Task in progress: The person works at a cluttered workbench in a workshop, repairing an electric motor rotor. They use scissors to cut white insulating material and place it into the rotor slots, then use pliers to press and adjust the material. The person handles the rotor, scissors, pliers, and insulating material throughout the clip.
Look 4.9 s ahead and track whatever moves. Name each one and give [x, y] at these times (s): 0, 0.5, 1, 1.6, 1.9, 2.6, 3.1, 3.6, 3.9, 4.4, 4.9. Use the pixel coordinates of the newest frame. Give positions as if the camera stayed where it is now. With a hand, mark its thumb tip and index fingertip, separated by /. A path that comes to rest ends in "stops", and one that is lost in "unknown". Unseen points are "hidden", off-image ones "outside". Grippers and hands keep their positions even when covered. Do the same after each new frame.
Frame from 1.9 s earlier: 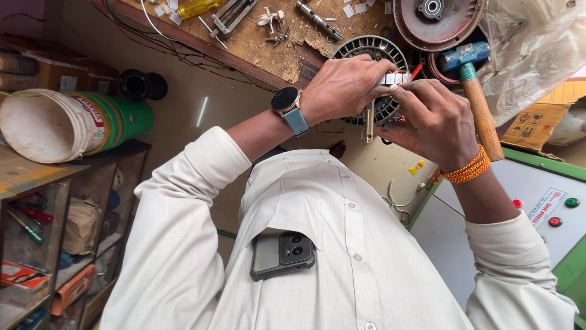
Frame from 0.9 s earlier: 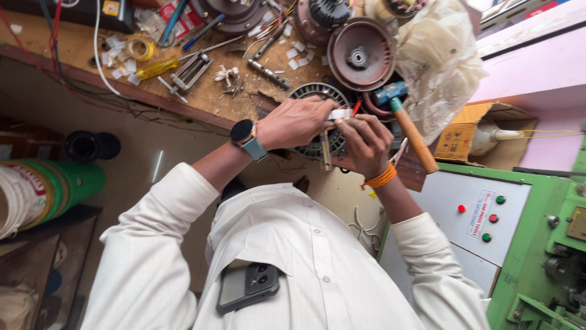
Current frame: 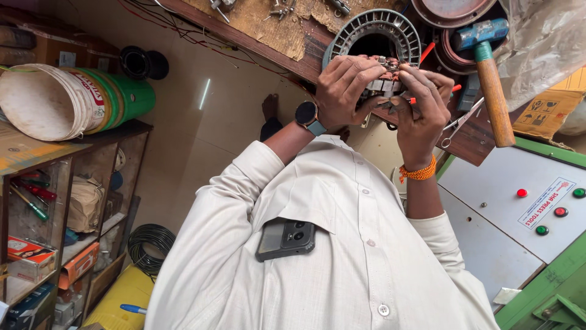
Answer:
copper-wound motor rotor with shaft: [385, 79] [387, 82] [381, 79] [380, 78] [383, 79] [381, 80] [381, 79] [385, 80] [385, 78] [382, 85] [395, 97]
left hand: [386, 97]/[381, 67] [386, 105]/[383, 74] [385, 96]/[381, 69] [387, 97]/[383, 68] [388, 97]/[388, 67] [374, 70]/[381, 69] [379, 96]/[387, 61] [387, 96]/[389, 69] [391, 92]/[393, 67] [381, 107]/[388, 83] [394, 122]/[400, 99]
right hand: [385, 95]/[402, 73] [381, 104]/[404, 78] [384, 94]/[397, 71] [388, 90]/[402, 70] [389, 92]/[403, 68] [387, 97]/[397, 67] [379, 92]/[396, 67] [386, 90]/[401, 68] [398, 89]/[406, 64] [409, 105]/[408, 81] [422, 120]/[421, 94]

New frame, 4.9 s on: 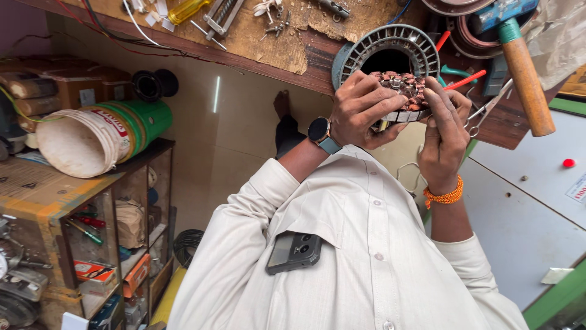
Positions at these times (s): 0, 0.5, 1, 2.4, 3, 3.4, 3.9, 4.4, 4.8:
copper-wound motor rotor with shaft: [399, 95] [412, 91] [399, 88] [398, 43] [372, 49] [371, 57] [374, 67] [370, 53] [353, 61]
left hand: [401, 120]/[404, 99] [409, 115]/[425, 90] [398, 111]/[416, 88] [381, 35]/outside [366, 72]/[376, 19] [379, 72]/[384, 24] [380, 78]/[383, 53] [375, 73]/[383, 31] [355, 77]/[366, 42]
right hand: [432, 114]/[427, 89] [425, 119]/[451, 84] [412, 115]/[436, 86] [391, 124]/[426, 74] [384, 70]/[389, 43] [390, 79]/[392, 61] [394, 67]/[396, 75] [405, 72]/[403, 54] [383, 82]/[370, 63]

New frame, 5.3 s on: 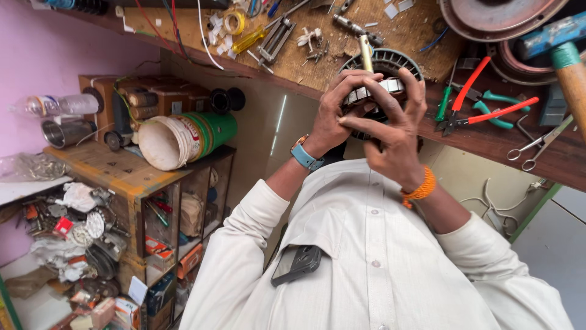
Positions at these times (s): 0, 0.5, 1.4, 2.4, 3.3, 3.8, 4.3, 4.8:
copper-wound motor rotor with shaft: [372, 92] [369, 93] [371, 97] [386, 99] [389, 96] [391, 92] [396, 90] [396, 89]
green-handled screwdriver: [445, 99] [445, 99] [435, 98] [404, 110] [397, 142] [426, 104] [442, 101] [438, 101]
left hand: [373, 105]/[376, 78] [371, 107]/[375, 78] [361, 113]/[359, 85] [379, 118]/[378, 85] [385, 114]/[387, 83] [385, 110]/[387, 75] [394, 109]/[396, 72] [393, 108]/[396, 72]
right hand: [383, 133]/[360, 117] [396, 112]/[377, 98] [424, 110]/[445, 80] [410, 121]/[404, 105] [403, 151]/[388, 134] [423, 115]/[420, 94] [441, 106]/[437, 93] [437, 107]/[432, 95]

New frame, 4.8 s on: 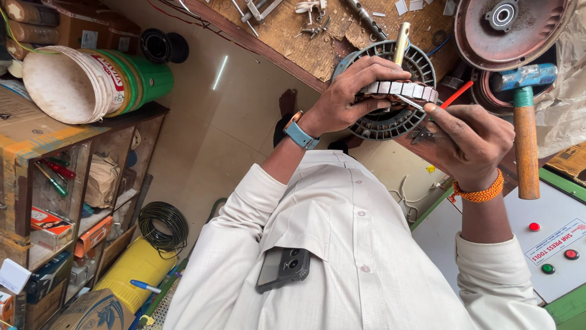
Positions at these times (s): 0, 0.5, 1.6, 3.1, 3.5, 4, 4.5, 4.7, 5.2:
copper-wound motor rotor with shaft: [398, 92] [397, 92] [398, 91] [377, 97] [391, 94] [394, 100] [393, 98] [392, 104] [384, 103]
green-handled screwdriver: [425, 110] [418, 112] [419, 112] [396, 133] [396, 115] [439, 124] [432, 122] [468, 149] [405, 106]
left hand: [389, 109]/[406, 75] [389, 109]/[403, 76] [389, 107]/[403, 75] [351, 112]/[358, 85] [370, 108]/[383, 81] [385, 114]/[406, 86] [376, 109]/[397, 82] [373, 115]/[395, 88] [366, 111]/[378, 83]
right hand: [427, 116]/[429, 105] [427, 127]/[429, 115] [425, 127]/[425, 111] [395, 147]/[403, 131] [399, 136]/[402, 120] [426, 134]/[433, 111] [432, 133]/[436, 110] [436, 143]/[460, 135] [381, 113]/[388, 86]

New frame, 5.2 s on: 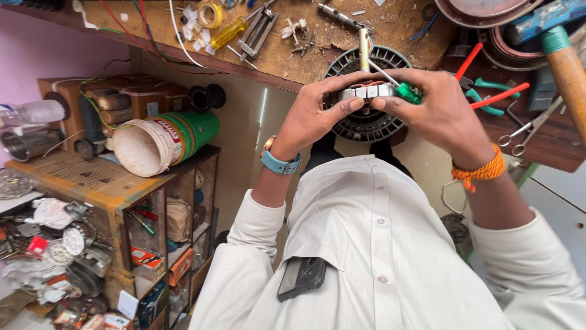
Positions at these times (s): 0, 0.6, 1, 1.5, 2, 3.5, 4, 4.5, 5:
green-handled screwdriver: [401, 88] [408, 89] [432, 117] [439, 110] hidden hidden hidden hidden hidden
steel scissors: [529, 126] [529, 126] [529, 126] [529, 126] [529, 126] [532, 148] [452, 183] [426, 176] [425, 168]
small white insulating piece: hidden hidden hidden hidden hidden [401, 49] [447, 133] [431, 129] [423, 128]
left hand: [360, 105]/[367, 74] [383, 101]/[385, 75] [376, 99]/[378, 62] [313, 76]/[315, 52] outside [396, 48]/[402, 32] [449, 129]/[451, 126] [432, 122]/[427, 121] [418, 120]/[417, 122]
right hand: [376, 103]/[379, 74] [396, 101]/[394, 73] [399, 107]/[410, 78] [428, 114]/[441, 94] [430, 115]/[426, 104] [502, 147]/[531, 138] [412, 205]/[412, 170] [392, 207]/[392, 167] [407, 203]/[404, 183]

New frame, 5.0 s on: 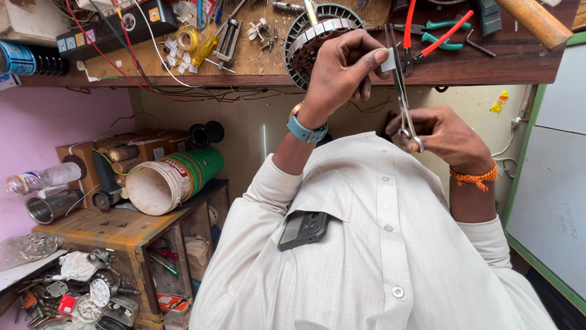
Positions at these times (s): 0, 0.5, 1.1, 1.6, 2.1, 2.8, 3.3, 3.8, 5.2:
steel scissors: [402, 96] [467, 39] [460, 55] [494, 35] [394, 86] [398, 79] [399, 75] [401, 75] [382, 89]
small white insulating piece: [387, 60] [384, 90] [399, 84] [392, 64] [385, 43] [387, 42] [388, 40] [387, 37] [359, 44]
left hand: [380, 53]/[381, 58] [377, 90]/[394, 27] [401, 84]/[401, 77] [390, 56]/[400, 38] [379, 36]/[384, 25] [381, 36]/[386, 29] [383, 32]/[387, 29] [384, 24]/[388, 22] [351, 42]/[356, 37]
right hand: [403, 148]/[395, 134] [400, 82]/[406, 63] [398, 89]/[413, 71] [411, 61]/[424, 45] [390, 148]/[375, 111] [392, 143]/[377, 105] [391, 140]/[380, 104] [398, 135]/[388, 117] [389, 148]/[383, 125]

